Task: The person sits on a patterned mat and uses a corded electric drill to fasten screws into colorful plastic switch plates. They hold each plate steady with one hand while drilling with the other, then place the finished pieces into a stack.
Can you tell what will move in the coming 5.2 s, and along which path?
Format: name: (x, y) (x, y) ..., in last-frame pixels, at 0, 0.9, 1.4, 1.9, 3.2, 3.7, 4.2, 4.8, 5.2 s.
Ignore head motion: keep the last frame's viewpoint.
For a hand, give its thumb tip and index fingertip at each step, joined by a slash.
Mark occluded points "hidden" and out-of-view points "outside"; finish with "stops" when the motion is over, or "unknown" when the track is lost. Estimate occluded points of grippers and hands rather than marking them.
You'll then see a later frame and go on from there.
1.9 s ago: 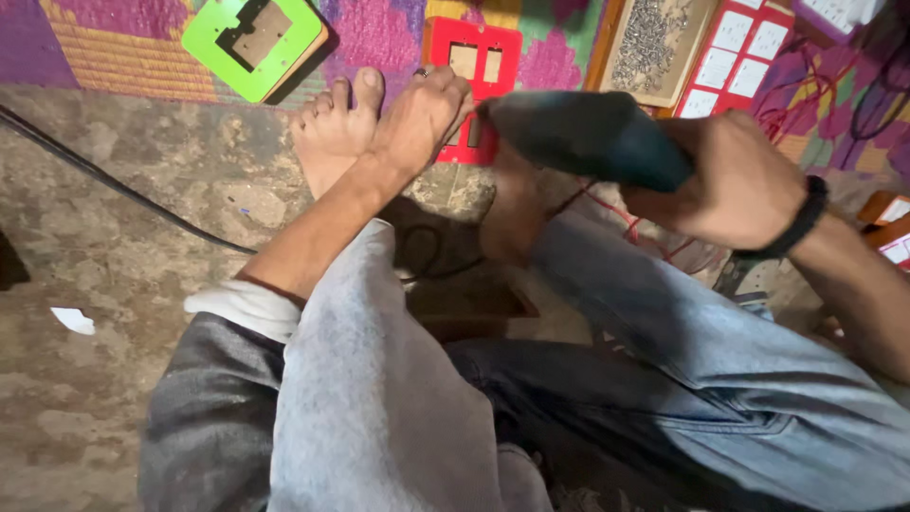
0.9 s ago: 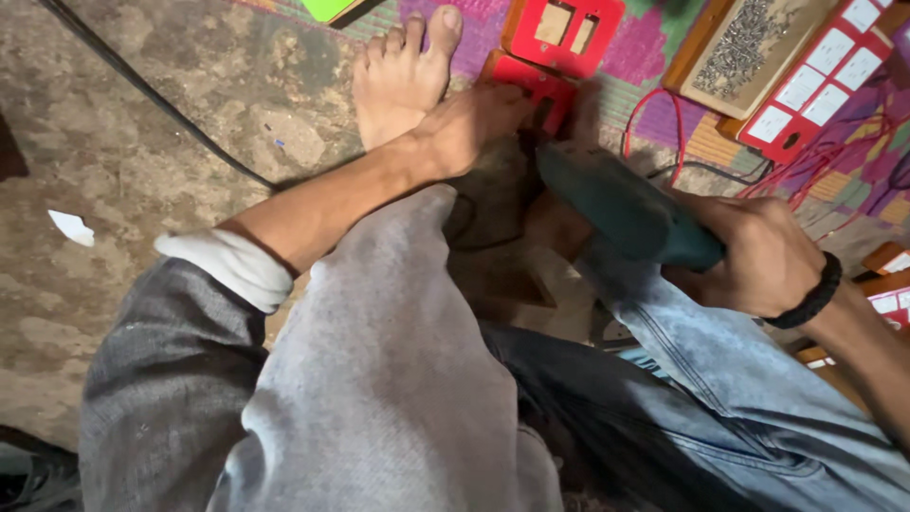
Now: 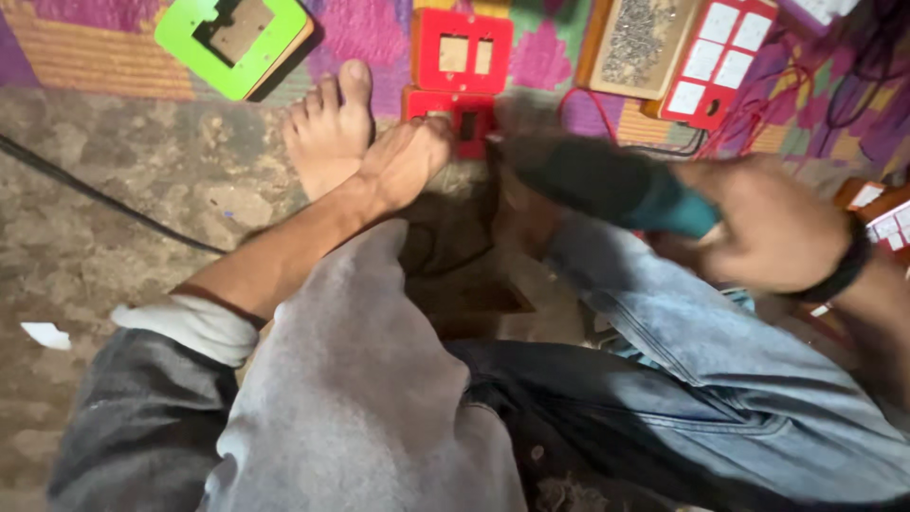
teal electric drill: (604, 182) (639, 126) (629, 123) (629, 141) (641, 135) (650, 146) (618, 125) (579, 110) (741, 158)
red switch plate box: (464, 54) (464, 54) (464, 54) (464, 54) outside outside hidden hidden hidden
red switch plate box: (458, 122) (449, 134) (443, 126) (443, 140) (879, 15) hidden hidden hidden hidden
green switch plate box: hidden hidden hidden hidden hidden hidden hidden outside (258, 95)
purple switch plate box: hidden hidden hidden hidden hidden hidden outside outside (383, 190)
left hand: (438, 147)/(440, 144) (430, 163)/(432, 158) (424, 154)/(429, 142) (632, 42)/(616, 55) (684, 90)/outside unknown
right hand: (658, 246)/(652, 204) (674, 182)/(680, 159) (661, 178)/(672, 152) (666, 193)/(669, 165) (678, 185)/(669, 158) (688, 190)/(678, 165) (660, 166)/(665, 124) (640, 154)/(633, 107) (788, 246)/(764, 187)

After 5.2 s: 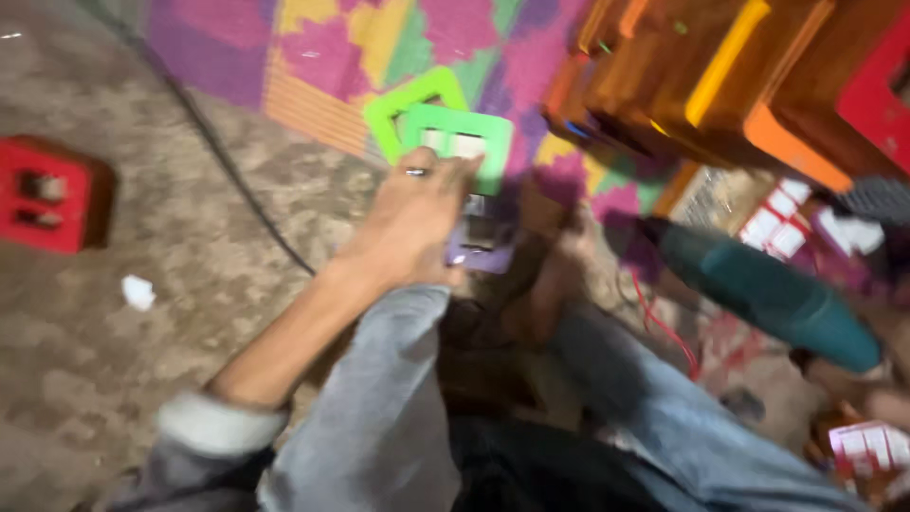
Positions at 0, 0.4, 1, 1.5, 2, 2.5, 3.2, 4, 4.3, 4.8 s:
teal electric drill: (761, 292) (663, 222) (644, 217) (643, 222) (637, 223) (640, 218) (645, 268) (631, 268) stops
green switch plate box: (458, 145) (528, 178) (550, 191) (541, 187) (527, 184) (524, 186) (510, 209) (517, 193) (515, 192) (520, 186)
purple switch plate box: (483, 236) (520, 249) (506, 249) stops
left hand: (456, 258)/(459, 162) (515, 225)/(541, 187) (539, 180)/(547, 158) (542, 180)/(546, 158) (541, 176)/(543, 160) (543, 180)/(542, 159) (527, 173)/(519, 162) (526, 217)/(520, 200) (523, 211)/(529, 200) (523, 211)/(516, 201)
right hand: (793, 370)/(777, 319) (702, 303)/(701, 277) (665, 289)/(663, 269) (669, 293)/(662, 271) (665, 296)/(663, 273) (667, 290)/(667, 266) (680, 339)/(670, 302) (670, 339)/(661, 300) (662, 338)/(656, 296) (661, 338)/(657, 300)

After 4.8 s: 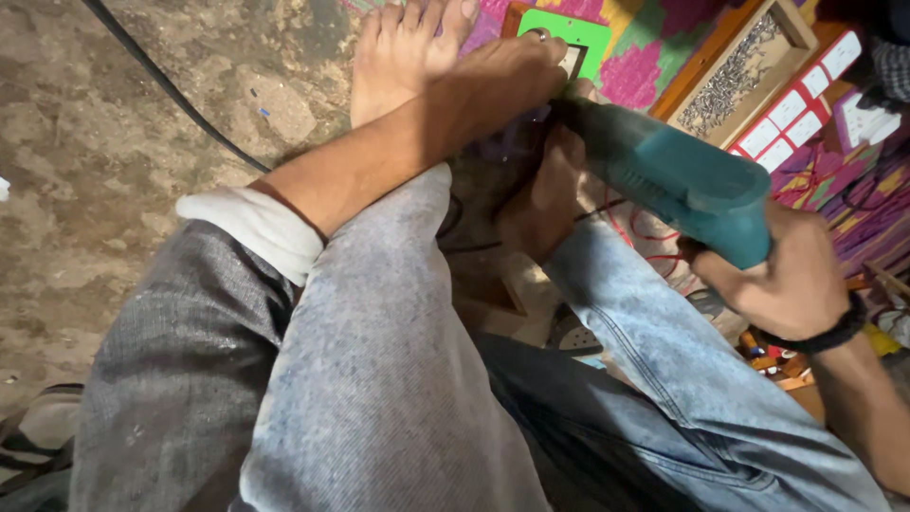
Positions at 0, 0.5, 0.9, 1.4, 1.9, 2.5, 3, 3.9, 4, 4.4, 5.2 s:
teal electric drill: (678, 178) (663, 200) (657, 201) (654, 192) (640, 194) (661, 204) (624, 247) (620, 247) (621, 247) (619, 250) (600, 242)
green switch plate box: (564, 47) (572, 40) (577, 40) (593, 30) stops
purple switch plate box: (509, 142) (511, 143) (511, 141) (511, 144) (510, 143) (522, 139) (531, 140) (546, 116) (553, 120) (557, 124) (552, 114)
left hand: (548, 86)/(540, 72) (566, 82)/(553, 85) (575, 87)/(569, 78) (547, 79)/(559, 58) (534, 104)/(541, 94) (537, 111)/(534, 103) (548, 88)/(544, 77) (525, 147)/(531, 147) (521, 126)/(526, 95) (508, 81)/(484, 3) (518, 134)/(518, 136)
right hand: (702, 262)/(706, 218) (700, 281)/(708, 248) (693, 281)/(694, 246) (687, 271)/(689, 235) (671, 272)/(683, 221) (693, 277)/(703, 240) (677, 312)/(661, 231) (678, 311)/(660, 227) (679, 313)/(660, 227) (673, 312)/(649, 225) (634, 306)/(639, 235)

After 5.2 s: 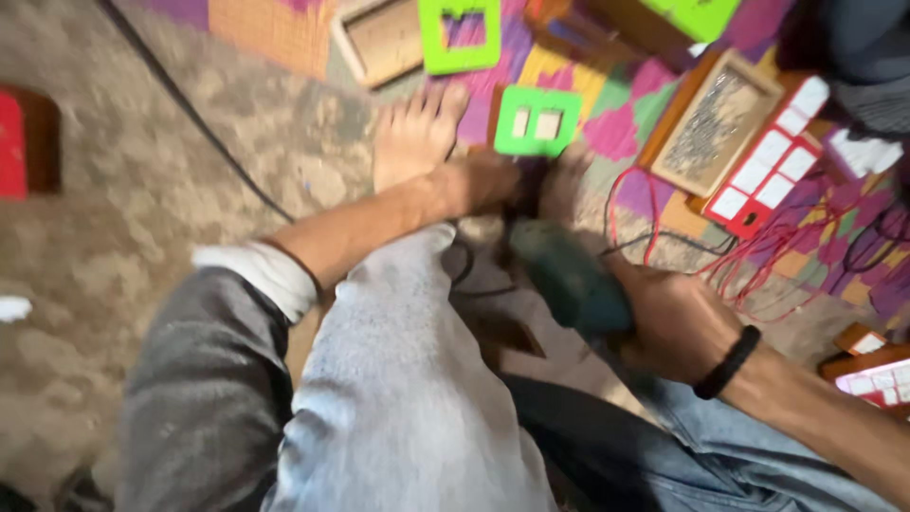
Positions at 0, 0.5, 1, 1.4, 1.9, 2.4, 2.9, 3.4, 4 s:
teal electric drill: (569, 280) (700, 202) (686, 173) (682, 179) (668, 194) (666, 184) (667, 173) (675, 166) (674, 165)
green switch plate box: (536, 121) (536, 121) (536, 121) (536, 121) (536, 121) (554, 78) (565, 89) outside outside
purple switch plate box: (526, 182) (521, 177) (531, 169) (537, 163) (561, 168) (549, 158) (560, 180) (767, 106) (753, 94)
left hand: (503, 201)/(504, 203) (487, 211)/(488, 192) (492, 176)/(482, 142) (558, 128)/(538, 129) (778, 126)/(791, 96) (496, 181)/(574, 105) (504, 190)/(598, 130) (646, 108)/(849, 24) (642, 105)/(830, 8)
right hand: (607, 335)/(602, 272) (708, 273)/(715, 230) (687, 226)/(695, 197) (691, 228)/(691, 207) (665, 251)/(690, 224) (673, 239)/(689, 210) (694, 217)/(697, 200) (696, 212)/(699, 202) (698, 198)/(701, 191)

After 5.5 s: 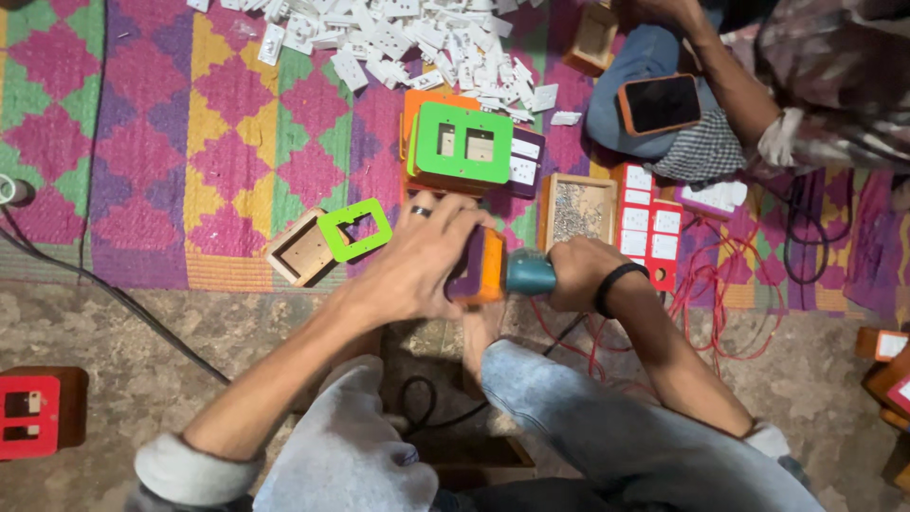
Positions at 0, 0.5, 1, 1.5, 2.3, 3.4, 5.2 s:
teal electric drill: (529, 272) (537, 269) (530, 276) (538, 272) (543, 267) (592, 219) hidden
green switch plate box: (462, 142) (462, 142) (462, 142) (467, 144) (456, 84) stops
purple switch plate box: (476, 266) (409, 52) (458, 81) (458, 85) hidden hidden hidden
green switch plate box: hidden hidden hidden hidden hidden outside (435, 259)
red switch plate box: (36, 414) (36, 414) (36, 414) (36, 414) (36, 414) (68, 478) (436, 330)
left hand: (457, 310)/(482, 217) (418, 80)/(406, 36) (461, 100)/(454, 56) (451, 136)/(462, 103) (325, 141)/(296, 114) (139, 482)/(2, 495) (448, 325)/(447, 277)
right hand: (562, 294)/(561, 285) (565, 296)/(570, 284) (558, 304)/(561, 288) (564, 299)/(566, 284) (584, 295)/(589, 279) (630, 242)/(609, 217) unknown

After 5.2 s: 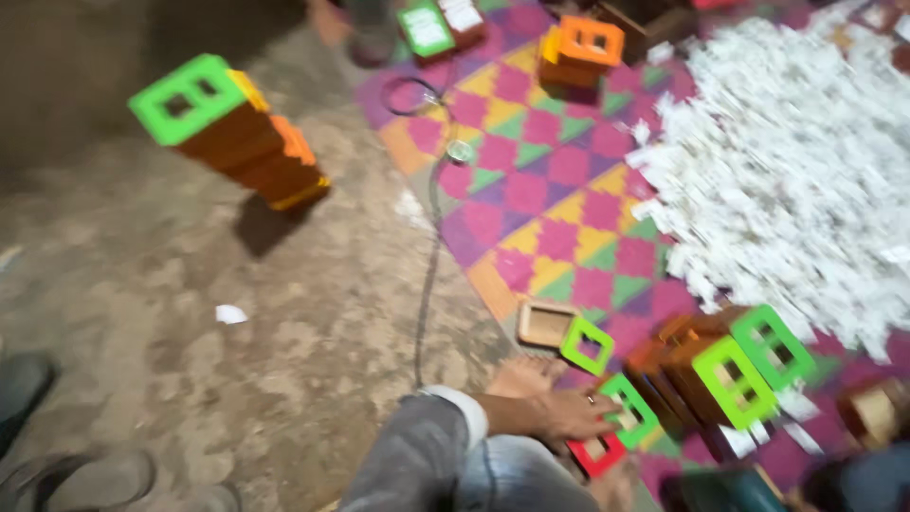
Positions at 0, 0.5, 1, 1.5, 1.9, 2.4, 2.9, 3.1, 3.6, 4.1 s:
teal electric drill: hidden outside outside outside outside outside outside outside outside (762, 488)
green switch plate box: (626, 410) (674, 421) (669, 413) (666, 410) (662, 409) (672, 415) (667, 417) (667, 418) (650, 423) (626, 432)
red switch plate box: (597, 452) (664, 445) (676, 448) (682, 455) (680, 452) (680, 433) stops
left hand: (569, 452)/(619, 430) (614, 443)/(657, 441) (600, 445)/(662, 434) (599, 445)/(660, 433) (601, 449)/(658, 433) (658, 420)/(683, 400) (658, 420)/(680, 398) (658, 421)/(680, 399) (654, 425)/(663, 407) (638, 428)/(651, 418)

